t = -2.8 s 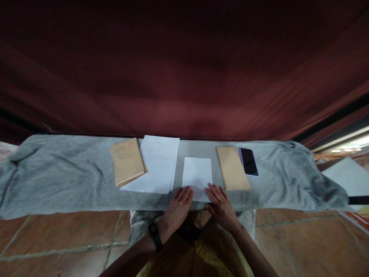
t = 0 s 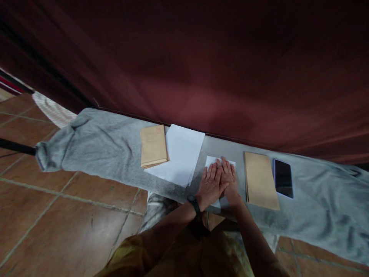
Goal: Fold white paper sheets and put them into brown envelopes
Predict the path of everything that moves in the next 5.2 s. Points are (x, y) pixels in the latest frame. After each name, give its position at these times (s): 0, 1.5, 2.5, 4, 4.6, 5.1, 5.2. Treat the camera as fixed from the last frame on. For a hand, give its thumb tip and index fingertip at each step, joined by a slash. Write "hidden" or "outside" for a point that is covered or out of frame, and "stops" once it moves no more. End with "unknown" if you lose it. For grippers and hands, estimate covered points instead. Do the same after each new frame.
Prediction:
left hand: (227, 185)/(221, 168) (219, 184)/(219, 170) (217, 172)/(215, 159) (217, 179)/(218, 167) (212, 193)/(211, 177) stops
right hand: (220, 174)/(217, 161) (223, 187)/(226, 174) (224, 183)/(227, 172) (225, 190)/(232, 178) (225, 189)/(234, 179) (218, 191)/(220, 180) (217, 192)/(221, 181)

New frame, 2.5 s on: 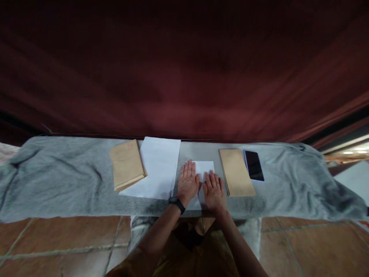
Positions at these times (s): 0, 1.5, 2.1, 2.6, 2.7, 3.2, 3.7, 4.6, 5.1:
left hand: (197, 176)/(193, 164) (198, 183)/(197, 170) (195, 198)/(192, 182) (193, 197)/(191, 183) (194, 197)/(191, 183) (198, 196)/(198, 182) (204, 176)/(205, 166) (195, 203)/(199, 190) (196, 204)/(199, 189)
right hand: (205, 185)/(206, 173) (207, 191)/(212, 178) (207, 191)/(212, 178) (201, 195)/(201, 182) (200, 196)/(202, 183) (207, 198)/(210, 185) (205, 198)/(210, 185) (205, 195)/(209, 182) (203, 178)/(207, 166)

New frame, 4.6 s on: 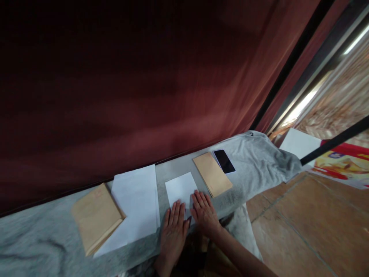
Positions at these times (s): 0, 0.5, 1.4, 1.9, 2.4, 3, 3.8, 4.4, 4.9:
left hand: (185, 222)/(185, 206) (186, 222)/(185, 206) (181, 198)/(175, 187) (182, 210)/(178, 197) (184, 229)/(183, 210) (175, 215)/(167, 203) (169, 216)/(173, 206) (168, 203)/(168, 203) (172, 203)/(168, 194)
right hand: (191, 209)/(191, 194) (186, 193)/(185, 180) (193, 211)/(191, 196) (201, 216)/(197, 202) (202, 221)/(197, 205) (207, 221)/(199, 207) (205, 212)/(192, 206) (193, 183)/(192, 175) (191, 206)/(185, 193)

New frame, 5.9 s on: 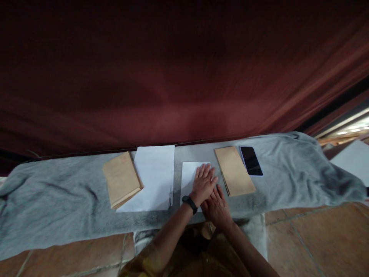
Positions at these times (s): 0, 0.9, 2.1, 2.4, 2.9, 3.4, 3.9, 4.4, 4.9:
folded white paper sheet: (196, 185) (197, 186) (196, 189) (195, 189) (197, 191) (200, 180) (198, 178) (198, 181) (198, 194)
left hand: (214, 179)/(214, 168) (190, 205)/(187, 190) (185, 196)/(185, 194) (185, 196)/(184, 197) (186, 197)/(186, 192) (185, 191)/(183, 189) (185, 179)/(182, 183) (186, 191)/(189, 189) (181, 208)/(194, 197)
right hand: (201, 201)/(200, 189) (203, 201)/(204, 186) (210, 216)/(210, 199) (215, 213)/(212, 198) (221, 211)/(206, 199) (217, 183)/(212, 181) (217, 180)/(214, 173) (216, 190)/(212, 186) (219, 219)/(206, 205)

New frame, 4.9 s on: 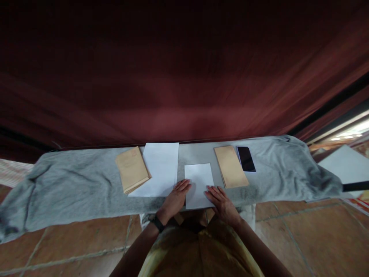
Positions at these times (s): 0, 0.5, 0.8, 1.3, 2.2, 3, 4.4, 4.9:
folded white paper sheet: (199, 185) (199, 184) (198, 181) (200, 185) (198, 177) stops
left hand: (184, 196)/(195, 187) (194, 186)/(197, 175) (198, 176)/(200, 168) (197, 167)/(199, 164) (204, 185)/(205, 174) (194, 196)/(200, 189) (198, 170)/(196, 160) (194, 172)/(191, 162)
right hand: (216, 206)/(205, 194) (217, 203)/(205, 193) (213, 197)/(203, 187) (213, 200)/(203, 192) (207, 199)/(204, 186) (210, 196)/(208, 185) (201, 166)/(206, 157) (202, 167)/(205, 159)

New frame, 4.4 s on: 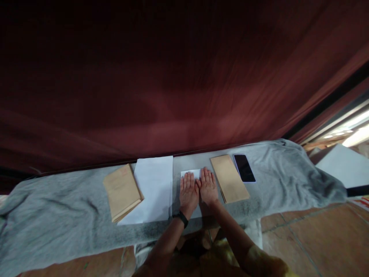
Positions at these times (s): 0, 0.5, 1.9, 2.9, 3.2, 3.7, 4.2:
folded white paper sheet: (195, 192) (196, 192) (196, 195) (196, 192) (196, 195) (197, 200) (198, 195)
left hand: (194, 186)/(192, 174) (191, 188)/(186, 176) (206, 199)/(201, 186) (188, 208)/(184, 196) (186, 205)/(183, 196) (185, 209)/(185, 204) (185, 214)/(188, 210)
right hand: (198, 181)/(202, 170) (199, 182)/(201, 172) (207, 207)/(207, 192) (210, 218)/(211, 202) (211, 218)/(211, 203) (222, 218)/(213, 206) (216, 210)/(209, 204)

